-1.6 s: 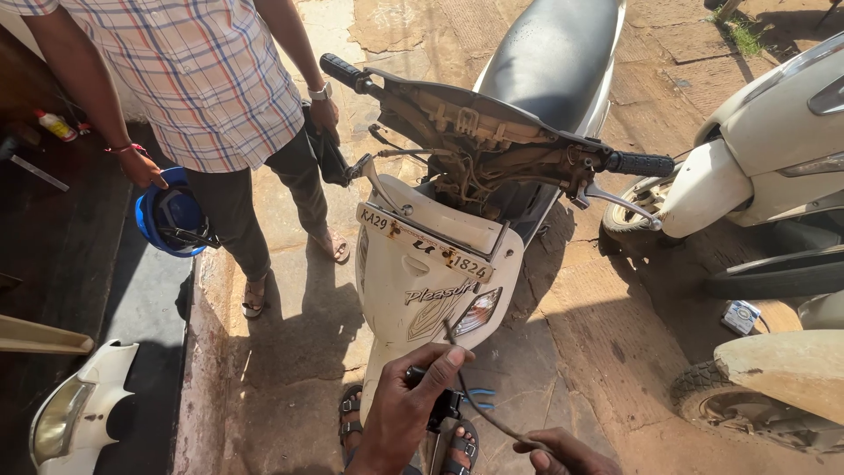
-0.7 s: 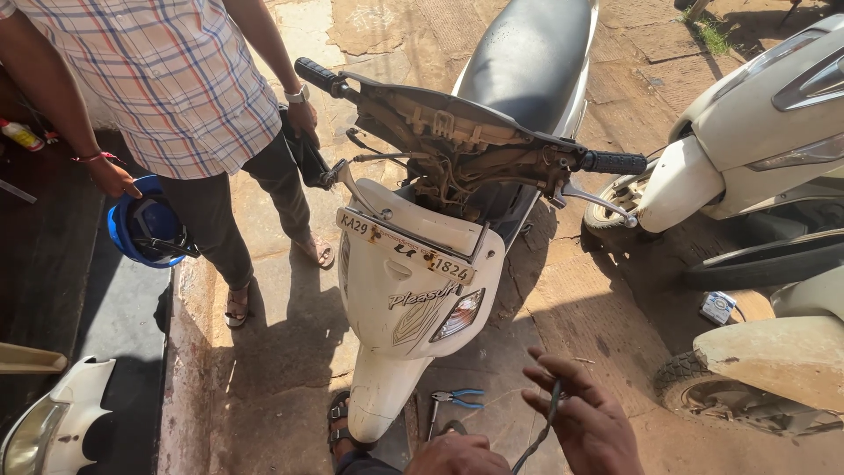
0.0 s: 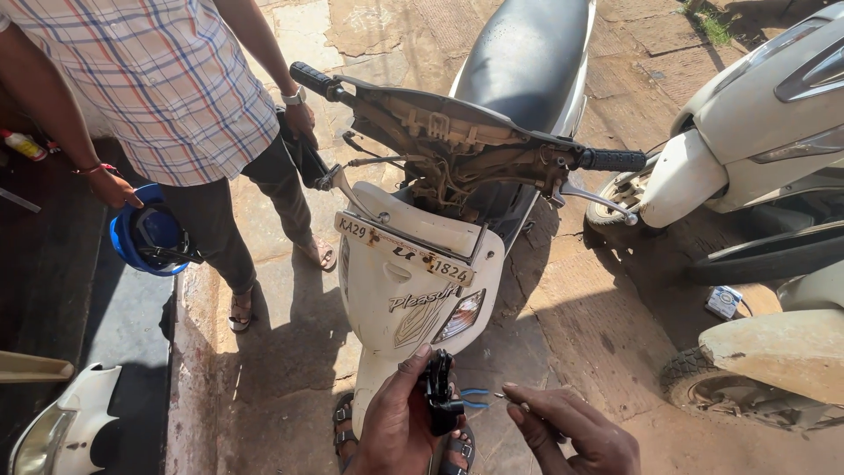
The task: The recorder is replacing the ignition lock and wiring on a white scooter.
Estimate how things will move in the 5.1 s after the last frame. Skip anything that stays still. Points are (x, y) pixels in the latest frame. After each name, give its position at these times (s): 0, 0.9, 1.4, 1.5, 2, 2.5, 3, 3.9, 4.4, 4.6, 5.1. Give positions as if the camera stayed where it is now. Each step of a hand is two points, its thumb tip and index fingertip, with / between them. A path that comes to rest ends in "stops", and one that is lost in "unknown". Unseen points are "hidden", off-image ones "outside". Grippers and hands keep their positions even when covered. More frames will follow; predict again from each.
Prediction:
black handlebar switch housing: (442, 393) (453, 384) (452, 389) (454, 389) (453, 375) (458, 376) (459, 376) (454, 377) (458, 388) (441, 372) (462, 386)
short black sleeved wire: (521, 402) (483, 382) (493, 391) (495, 394) (480, 382) (496, 441) (489, 440) (476, 397) (477, 403) (467, 395) (452, 355)
left hand: (418, 347)/(444, 355) (444, 349)/(454, 352) (447, 359)/(458, 361) (448, 361)/(456, 363) (450, 364)/(453, 357) (466, 374)/(465, 364) (470, 379)/(464, 364) (455, 373)/(442, 352) (451, 377)/(451, 365) (438, 364)/(439, 351) (470, 386)/(466, 372)
right hand: (515, 407)/(513, 385) (484, 399)/(483, 382) (479, 388)/(487, 373) (476, 392)/(485, 385) (476, 387)/(475, 375) (479, 392)/(490, 385) (483, 391)/(488, 388) (488, 410)/(486, 395) (486, 407)/(499, 393) (480, 420)/(486, 406) (487, 405)/(496, 391)

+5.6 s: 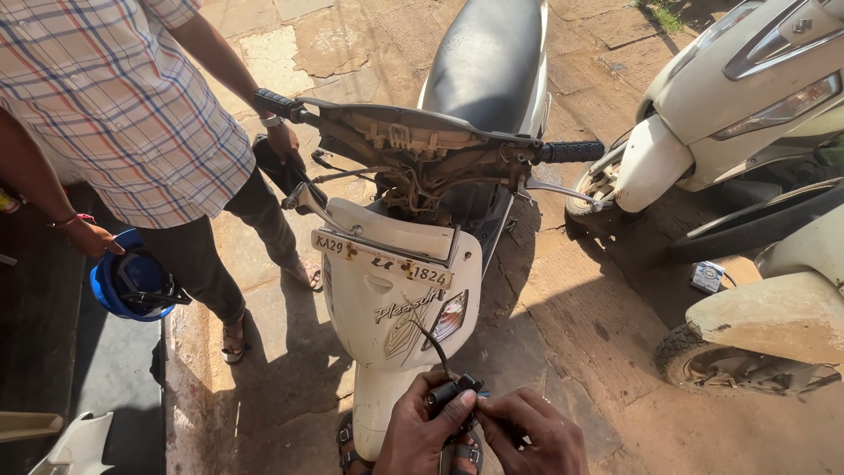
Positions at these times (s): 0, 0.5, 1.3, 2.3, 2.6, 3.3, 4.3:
black handlebar switch housing: (454, 393) (458, 394) (431, 370) (461, 379) (465, 408) (463, 399) (466, 398)
short black sleeved wire: (439, 354) (429, 351) (400, 349) (437, 332) (424, 340) (442, 328) (444, 341)
left hand: (465, 393)/(460, 381) (467, 387)/(453, 374) (441, 367)/(426, 359) (468, 374)/(461, 368) (461, 371)/(475, 391) (459, 360)/(473, 379) (462, 368)/(450, 360)
right hand: (481, 414)/(484, 400) (480, 417)/(487, 402) (484, 432)/(493, 419) (496, 408)/(498, 403) (490, 412)/(491, 389) (485, 404)/(481, 384) (488, 402)/(489, 385)

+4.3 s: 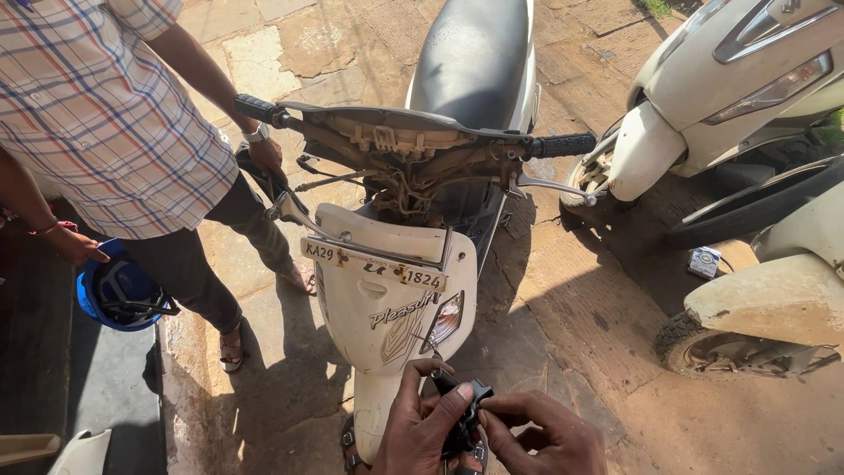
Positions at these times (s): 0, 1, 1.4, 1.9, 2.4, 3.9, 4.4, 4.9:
black handlebar switch housing: (462, 412) (472, 445) (490, 440) (493, 430) (495, 424) (460, 399) (352, 338) (291, 288)
short black sleeved wire: (437, 352) (498, 467) hidden hidden hidden (430, 342) (293, 324) (230, 289)
left hand: (456, 381)/(444, 372) (471, 414)/(469, 420) (480, 404)/(470, 414) (483, 388)/(483, 405) (476, 382)/(476, 404) (455, 383)/(441, 374) (365, 342)/(348, 320) (308, 294)/(292, 263)
right hand: (484, 416)/(485, 397) (492, 445)/(487, 430) (496, 435)/(502, 430) (497, 432)/(507, 410) (494, 417)/(502, 410) (514, 389)/(505, 366) (486, 374)/(487, 367) (338, 265)/(344, 251)

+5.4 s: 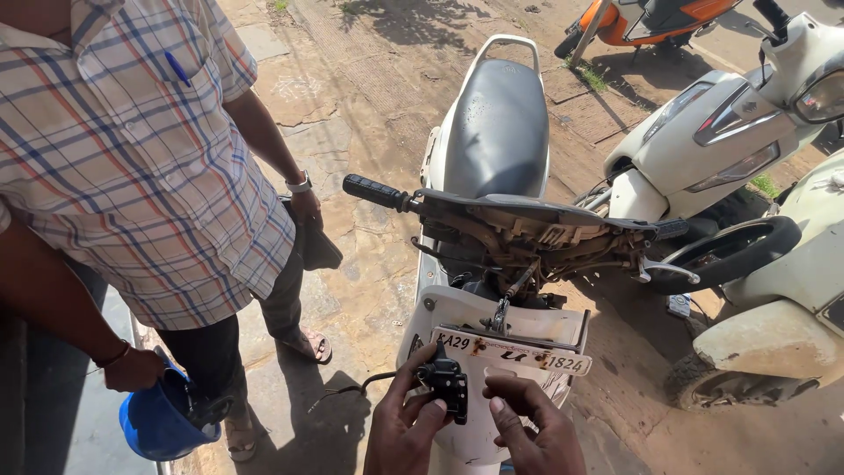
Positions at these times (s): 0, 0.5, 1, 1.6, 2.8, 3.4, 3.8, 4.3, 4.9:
black handlebar switch housing: (444, 387) (471, 430) (472, 449) (377, 349) (428, 338) (413, 370) (427, 387) (439, 381) (442, 374)
short black sleeved wire: (367, 383) (380, 439) hidden hidden (409, 367) (438, 423) (447, 446) (448, 438) (449, 427)
brake cable with metal adjuster: hidden hidden hidden hidden (488, 322) (500, 347) (507, 342) (511, 345) (497, 343)
left hand: (437, 402)/(430, 346) (450, 437)/(443, 393) (447, 438)/(434, 421) (365, 325)/(387, 341) (445, 310)/(443, 325) (436, 329)/(434, 350) (442, 336)/(447, 365) (452, 325)/(449, 360) (466, 355)/(471, 341)
right hand: (495, 395)/(491, 377) (494, 433)/(489, 415) (496, 435)/(490, 432) (422, 295)/(423, 292) (466, 361)/(482, 350) (495, 375)/(509, 366) (498, 366)/(510, 353) (501, 370)/(513, 357) (492, 362)/(499, 354)

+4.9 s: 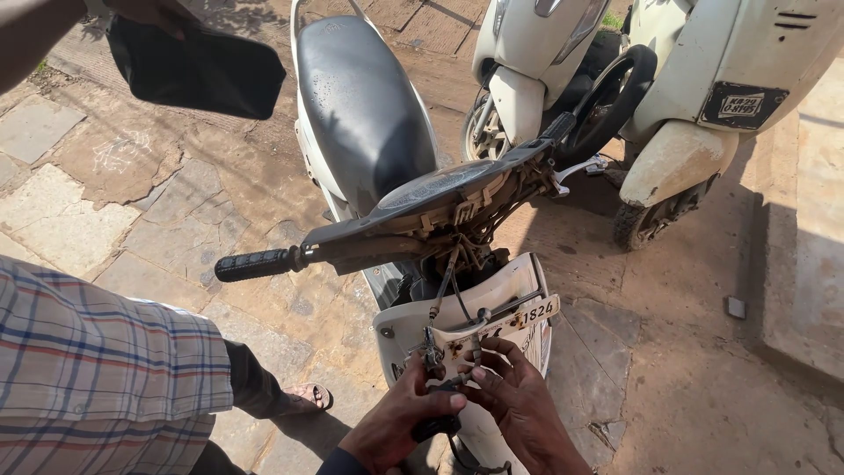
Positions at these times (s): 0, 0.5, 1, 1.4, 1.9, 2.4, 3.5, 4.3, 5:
black handlebar switch housing: (439, 416) (467, 413) (551, 374) (558, 357) (557, 365) (540, 383) (528, 308) (500, 336) (522, 375)
short black sleeved wire: (475, 468) (488, 463) (610, 415) (613, 392) (617, 365) (503, 366) hidden hidden (579, 281)
brake cable with metal adjuster: (476, 348) (488, 352) (524, 303) (533, 291) (523, 293) (511, 303) (513, 269) (456, 284) (474, 355)
left hand: (452, 389)/(450, 353) (467, 366)/(478, 384) (544, 312)/(559, 328) (556, 309)/(565, 326) (549, 313)/(563, 321) (533, 329)/(545, 333) (492, 257)/(509, 257) (444, 282)/(452, 277) (469, 355)/(470, 345)
right hand: (481, 367)/(484, 346) (495, 378)/(503, 365) (531, 382)/(585, 349) (530, 360)/(599, 345) (530, 354)/(577, 350) (553, 376)/(583, 376) (514, 325)/(554, 295) (509, 358)/(518, 311) (554, 351)/(552, 356)

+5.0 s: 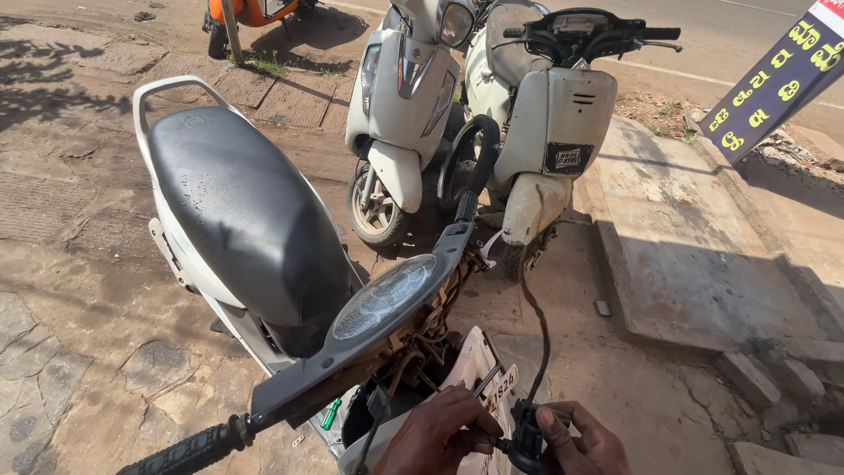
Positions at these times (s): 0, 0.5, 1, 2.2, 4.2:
black handlebar switch housing: (526, 439) (524, 424) (522, 448) (532, 456) (524, 456)
short black sleeved wire: (542, 330) (515, 342) (472, 376) hidden hidden
brake cable with metal adjuster: (498, 443) (490, 425) (482, 444) hidden (462, 424)
left hand: (493, 446)/(491, 435) (491, 437)/(485, 423) (487, 452)/(488, 444) (515, 450)/(507, 434) outside
right hand: (548, 404)/(541, 408) (546, 424)/(532, 396) (512, 462)/(523, 433) (553, 453)/(546, 418) (503, 473)/(520, 423)

